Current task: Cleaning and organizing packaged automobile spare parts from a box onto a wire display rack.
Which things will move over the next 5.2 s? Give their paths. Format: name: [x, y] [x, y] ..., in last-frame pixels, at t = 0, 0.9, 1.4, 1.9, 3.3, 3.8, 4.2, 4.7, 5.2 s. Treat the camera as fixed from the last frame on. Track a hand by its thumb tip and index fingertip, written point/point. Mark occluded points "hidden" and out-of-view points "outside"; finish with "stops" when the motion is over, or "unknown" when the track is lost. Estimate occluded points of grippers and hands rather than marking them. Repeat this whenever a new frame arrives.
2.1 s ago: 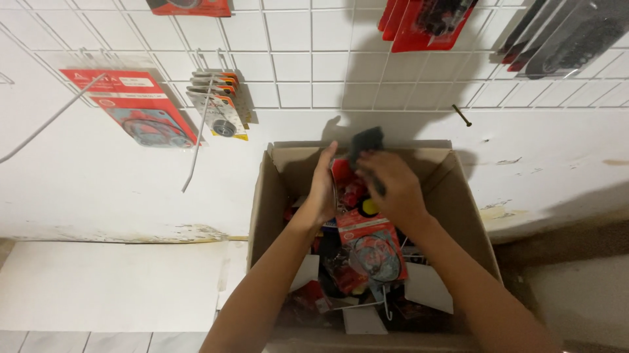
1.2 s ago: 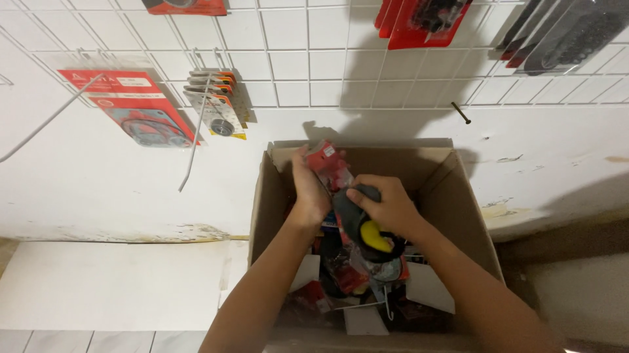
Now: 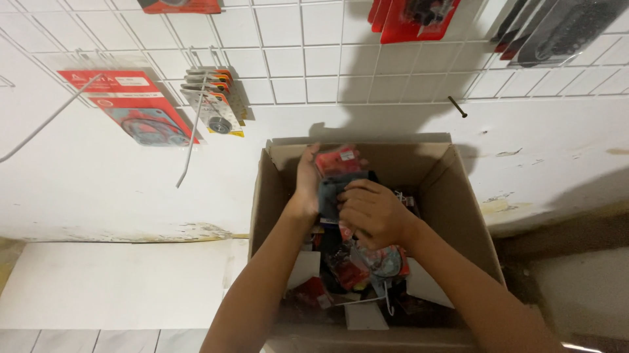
dark grey and yellow cloth: [339, 196] [361, 253] stops
red packet of roller weights: [338, 165] [342, 171] [357, 153] [479, 36] hidden hidden hidden hidden hidden
left hand: [318, 136]/[343, 150] [336, 140]/[347, 144] [351, 121]/[361, 128] [439, 50]/[428, 41] unknown
right hand: [347, 217]/[341, 212] [364, 195]/[364, 190] [370, 163]/[363, 136] [487, 91]/[525, 50] unknown

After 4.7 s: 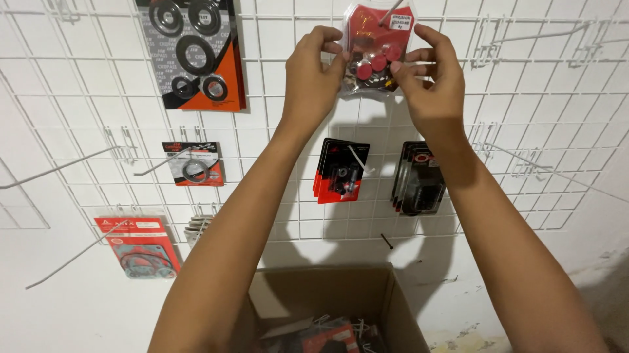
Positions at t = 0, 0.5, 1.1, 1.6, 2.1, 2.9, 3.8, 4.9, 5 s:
dark grey and yellow cloth: [332, 348] [332, 348] [332, 348] [325, 328] [324, 325] [325, 317] [316, 315] [314, 328] [314, 327]
red packet of roller weights: [376, 49] [371, 79] hidden hidden hidden hidden hidden hidden hidden
large red gasket packet: [331, 336] [331, 336] outside outside stops
left hand: [343, 58]/[340, 35] [324, 134]/[316, 116] outside/[318, 345] outside outside outside [298, 348]/[302, 344] outside outside
right hand: [396, 69]/[416, 29] [412, 131]/[431, 108] outside outside/[349, 350] [362, 351]/[356, 328] [363, 340]/[363, 317] [369, 349]/[358, 327] outside/[354, 339] outside/[352, 334]

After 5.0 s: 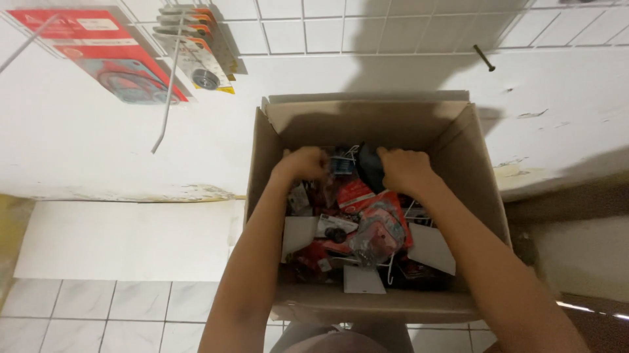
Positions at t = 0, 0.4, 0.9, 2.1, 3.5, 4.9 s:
dark grey and yellow cloth: [370, 167] [369, 169] [369, 151] [341, 119] [367, 119] [366, 116]
small white and yellow seal packet: hidden [315, 194] [327, 183] hidden [320, 117] [343, 149]
left hand: [326, 182]/[326, 173] [315, 189]/[313, 182] [314, 201]/[322, 173] [308, 103]/[334, 98] [358, 142]/[340, 112] [317, 101]/[347, 116]
right hand: [392, 176]/[383, 153] [394, 177]/[382, 156] [391, 169]/[373, 134] [332, 150]/[331, 120] [397, 98]/[399, 96] [361, 155]/[337, 113]

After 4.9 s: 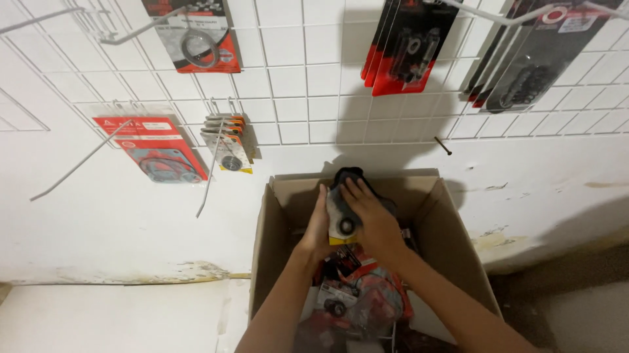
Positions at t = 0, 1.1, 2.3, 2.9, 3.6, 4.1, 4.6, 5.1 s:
dark grey and yellow cloth: [360, 191] [356, 200] [342, 221] [337, 202] [334, 212] [347, 198] [336, 213] [333, 214]
small white and yellow seal packet: [342, 218] [338, 232] [315, 205] [321, 193] [327, 192] [342, 225] [328, 190] [328, 191]
left hand: [320, 181]/[344, 191] [323, 188]/[349, 201] [277, 192]/[314, 180] [298, 174]/[330, 180] [308, 179]/[336, 179] [327, 182]/[347, 183] [307, 175]/[337, 174] [311, 186]/[333, 182]
right hand: [357, 222]/[337, 189] [355, 216]/[331, 205] [348, 241]/[334, 218] [349, 233]/[325, 205] [353, 239]/[326, 209] [359, 228]/[336, 205] [354, 238]/[326, 208] [353, 243]/[328, 207]

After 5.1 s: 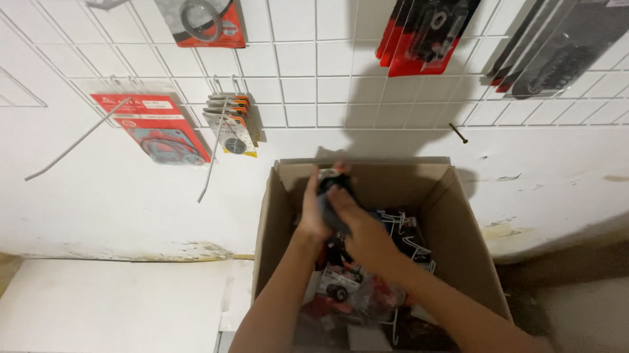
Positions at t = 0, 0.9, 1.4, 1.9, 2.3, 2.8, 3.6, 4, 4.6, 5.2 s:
dark grey and yellow cloth: [335, 201] [361, 186] [364, 186] [365, 194] [347, 215] [335, 217] [368, 181] [349, 193] [328, 217] [345, 186]
small white and yellow seal packet: [330, 176] [344, 211] [348, 220] [347, 223] [327, 191] [311, 192] [329, 202] [341, 215] [318, 189] [338, 213]
left hand: [313, 171]/[336, 167] [324, 178]/[352, 179] [331, 181]/[359, 191] [330, 189]/[353, 184] [308, 173]/[334, 166] [280, 174]/[305, 161] [296, 176]/[321, 166] [318, 178]/[344, 177] [296, 174]/[324, 173] [316, 165]/[349, 172]
right hand: [354, 231]/[330, 194] [367, 221]/[346, 181] [370, 218]/[345, 187] [367, 216]/[344, 187] [342, 250]/[328, 223] [360, 241]/[333, 218] [377, 210]/[367, 185] [359, 226]/[340, 185] [342, 251]/[319, 207] [361, 222]/[336, 182]

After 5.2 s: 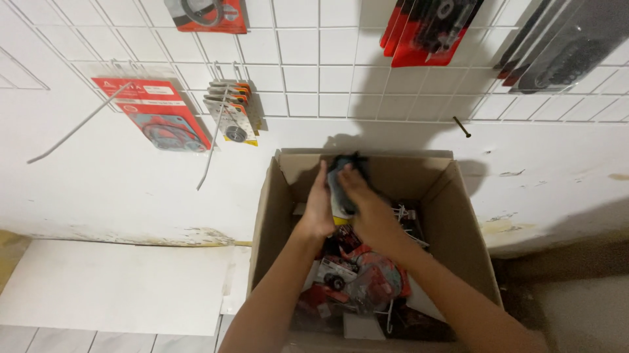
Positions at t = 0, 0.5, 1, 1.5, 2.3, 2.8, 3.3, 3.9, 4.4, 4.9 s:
dark grey and yellow cloth: [348, 178] [367, 172] [368, 174] [345, 192] [351, 184] [340, 208] [353, 225] [347, 185] [353, 182] [354, 180]
small white and yellow seal packet: [340, 206] [347, 198] [350, 203] [342, 197] [328, 187] [316, 187] [330, 174] [341, 200] [341, 203] [343, 214]
left hand: [319, 157]/[352, 164] [331, 159]/[353, 167] [334, 169]/[358, 168] [328, 167]/[345, 166] [308, 153]/[333, 147] [286, 170]/[296, 156] [333, 164]/[332, 146] [326, 156]/[339, 146] [320, 164]/[346, 154] [329, 174]/[338, 165]
right hand: [363, 215]/[339, 174] [371, 205]/[352, 165] [368, 207]/[350, 165] [356, 218]/[331, 185] [363, 210]/[341, 177] [353, 230]/[335, 195] [363, 223]/[348, 191] [365, 210]/[346, 181] [356, 210]/[341, 180] [359, 209]/[336, 178]

